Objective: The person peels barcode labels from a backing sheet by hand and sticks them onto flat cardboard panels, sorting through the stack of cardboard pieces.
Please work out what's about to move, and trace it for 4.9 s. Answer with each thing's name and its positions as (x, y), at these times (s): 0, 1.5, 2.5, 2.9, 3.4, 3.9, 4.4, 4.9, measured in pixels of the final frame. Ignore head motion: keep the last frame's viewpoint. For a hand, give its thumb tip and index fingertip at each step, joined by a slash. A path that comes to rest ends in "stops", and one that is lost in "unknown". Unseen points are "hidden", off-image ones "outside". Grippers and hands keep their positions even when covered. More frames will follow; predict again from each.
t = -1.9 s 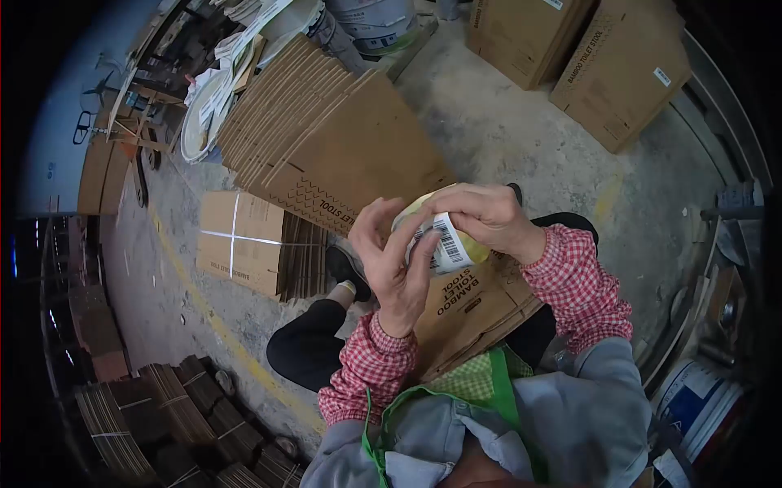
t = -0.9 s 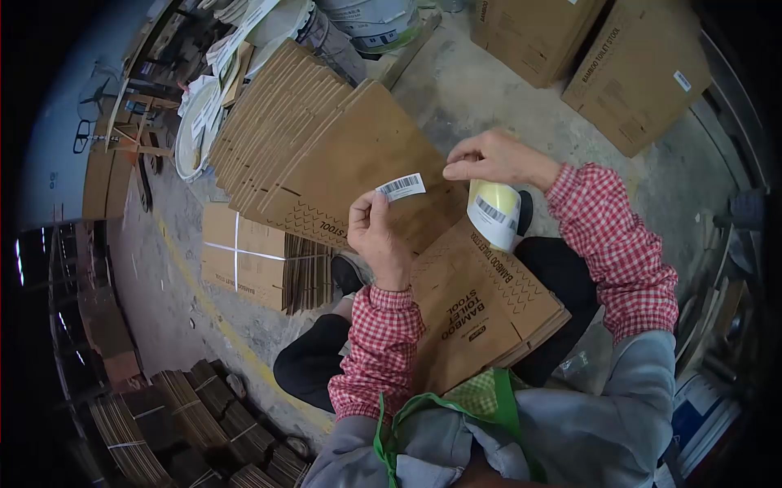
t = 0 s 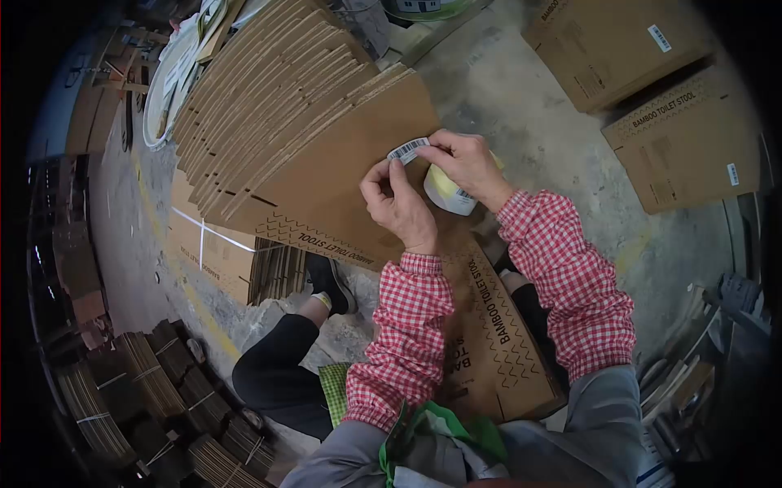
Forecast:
yellow backing sheet with barcode labels: (450, 190) (493, 200) (519, 280) (472, 330) (488, 340) (494, 337) (496, 294) (485, 227)
white barcode label: (408, 150) (420, 169) hidden hidden hidden hidden hidden hidden
white barcode label: hidden hidden (522, 307) (461, 335) (476, 347) (479, 341) (456, 323) (415, 187)
flat brown cardboard panel: (354, 177) (386, 197) (469, 361) stops
left hand: (394, 163)/(391, 164) (332, 197)/(290, 177) (470, 326)/(454, 250) (433, 311)/(429, 275) (455, 331)/(455, 322) (464, 330)/(457, 305) (438, 333)/(431, 333) (389, 200)/(389, 196)
right hand: (421, 151)/(429, 144) (469, 166)/(482, 159) (561, 239)/(524, 208) (498, 298)/(480, 273) (485, 309)/(486, 311) (492, 302)/(488, 297) (549, 223)/(517, 227) (450, 198)/(452, 191)

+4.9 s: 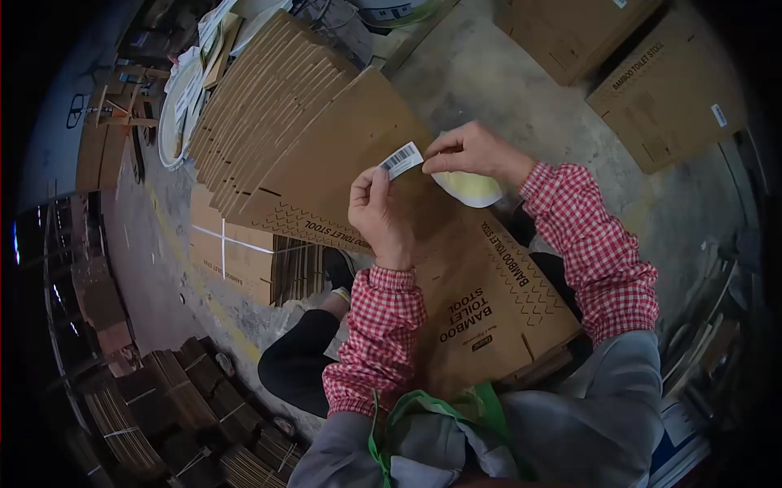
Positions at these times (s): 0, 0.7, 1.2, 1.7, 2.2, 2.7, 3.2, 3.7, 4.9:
yellow backing sheet with barcode labels: (468, 187) (428, 157) (451, 153) (450, 153) (462, 158) (433, 254) (447, 265) (439, 273) (446, 263)
white barcode label: (400, 160) (388, 131) (386, 127) (388, 132) hidden hidden hidden hidden hidden
white barcode label: hidden hidden hidden hidden hidden (448, 250) (440, 261) (432, 274) (401, 263)
flat brown cardboard panel: (345, 165) (345, 165) (345, 165) (370, 169) (476, 308) stops
left hand: (378, 172)/(379, 170) (375, 143)/(374, 144) (368, 143)/(358, 155) (331, 154)/(295, 140) (440, 259)/(404, 180) (380, 218)/(360, 187) (420, 254)/(412, 241) (415, 277)/(395, 264) (388, 269)/(375, 271)
right hand: (431, 165)/(434, 161) (401, 130)/(405, 124) (397, 129)/(432, 118) (410, 133)/(431, 126) (479, 140)/(464, 108) (446, 215)/(424, 208) (438, 236)/(450, 230) (433, 250)/(440, 245) (440, 211)/(432, 210)

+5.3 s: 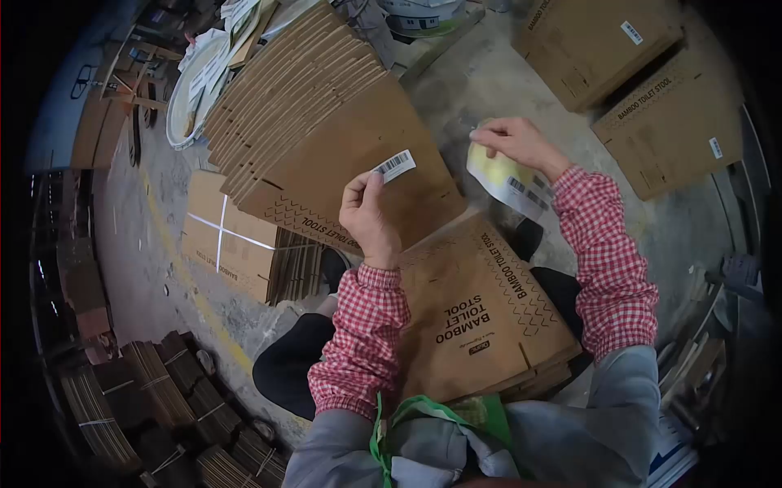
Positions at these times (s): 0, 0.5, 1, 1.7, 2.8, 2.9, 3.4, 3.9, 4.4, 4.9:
yellow backing sheet with barcode labels: (507, 179) (438, 170) (430, 171) (434, 168) (511, 173) (508, 168) (497, 225) (514, 264) (498, 271) (506, 288)
white barcode label: (392, 166) (399, 135) (395, 134) (388, 135) hidden hidden hidden hidden hidden hidden
white barcode label: hidden hidden hidden hidden hidden hidden (497, 261) (493, 266) (484, 278) (484, 288)
flat brown cardboard panel: (357, 171) (357, 171) (357, 171) (357, 171) (442, 274) (457, 310) (463, 314) stops
left hand: (374, 176)/(375, 175) (385, 147)/(382, 147) (383, 144)/(381, 146) (377, 152)/(364, 153) (405, 322)/(399, 278) (430, 352)/(437, 303) (482, 254)/(461, 190) (481, 254)/(475, 236) (474, 271)/(467, 259) (468, 279)/(465, 265)
right hand: (477, 136)/(480, 149) (417, 135)/(416, 134) (408, 135)/(411, 134) (385, 136)/(419, 121) (496, 137)/(500, 132) (508, 140)/(507, 132) (532, 187)/(519, 157) (508, 244)/(504, 236) (502, 253)/(499, 250) (494, 257)/(499, 253)

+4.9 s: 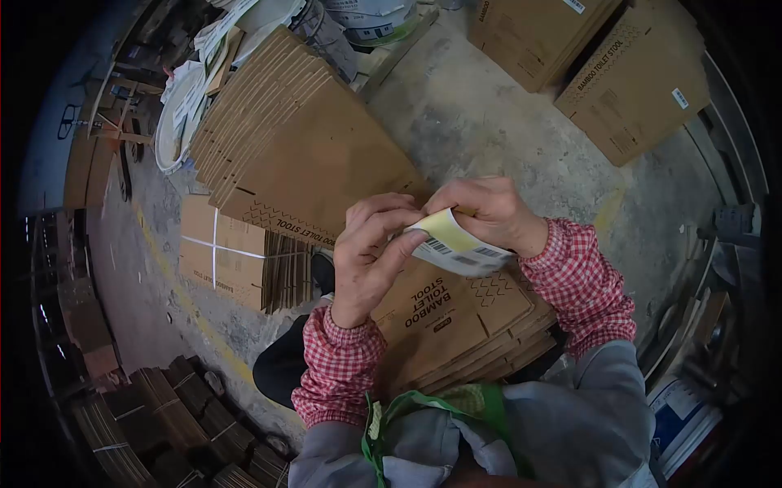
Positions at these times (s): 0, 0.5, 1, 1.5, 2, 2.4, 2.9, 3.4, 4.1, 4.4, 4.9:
yellow backing sheet with barcode labels: (455, 242) (446, 234) (457, 221) (451, 208) (436, 174) (386, 161) (379, 164) (408, 151) (445, 125) (412, 145) (402, 215)
white barcode label: (434, 244) (425, 232) (433, 212) (392, 205) (366, 152) (347, 137) (345, 134) (343, 134) (370, 164) hidden hidden
flat brown cardboard panel: (324, 165) (324, 165) (324, 165) (324, 165) (324, 165) (324, 165) (324, 165) (324, 165) (339, 196) (428, 288) (428, 288)
left hand: (417, 238)/(411, 224) (419, 231)/(390, 185) (399, 215)/(391, 201) (380, 213)/(373, 209) (346, 165)/(349, 163) (335, 146)/(333, 149) (333, 142)/(332, 147) (321, 151)/(317, 166) (327, 207)/(300, 181) (376, 224)/(348, 162) (369, 182)/(347, 148)
right hand: (440, 216)/(441, 210) (437, 208)/(433, 198) (441, 186)/(436, 184) (458, 157)/(447, 157) (385, 149)/(388, 147) (360, 135)/(362, 133) (356, 134)/(359, 132) (357, 131)/(392, 125) (431, 94)/(446, 101) (428, 94)/(414, 100) (420, 178)/(401, 170)

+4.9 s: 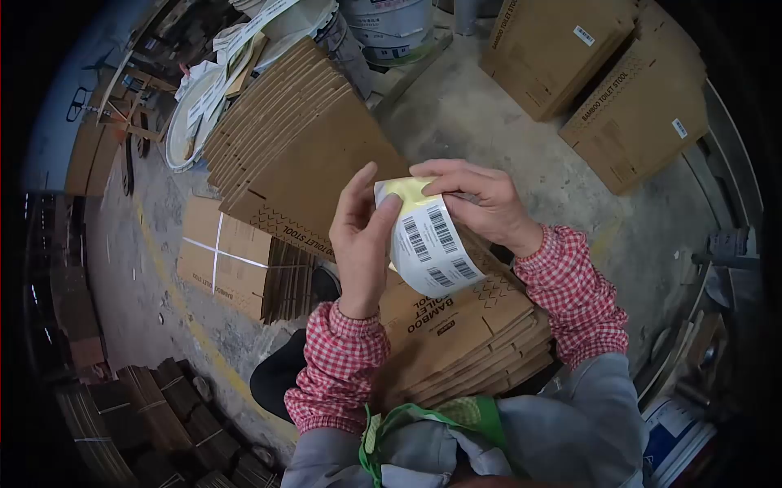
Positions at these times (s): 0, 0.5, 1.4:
yellow backing sheet with barcode labels: (425, 234) (443, 247) (458, 247)
left hand: (396, 201)/(376, 167) (421, 233)/(417, 221) (419, 236)/(410, 221)
right hand: (443, 201)/(427, 192) (437, 216)/(436, 210) (432, 218)/(439, 212)

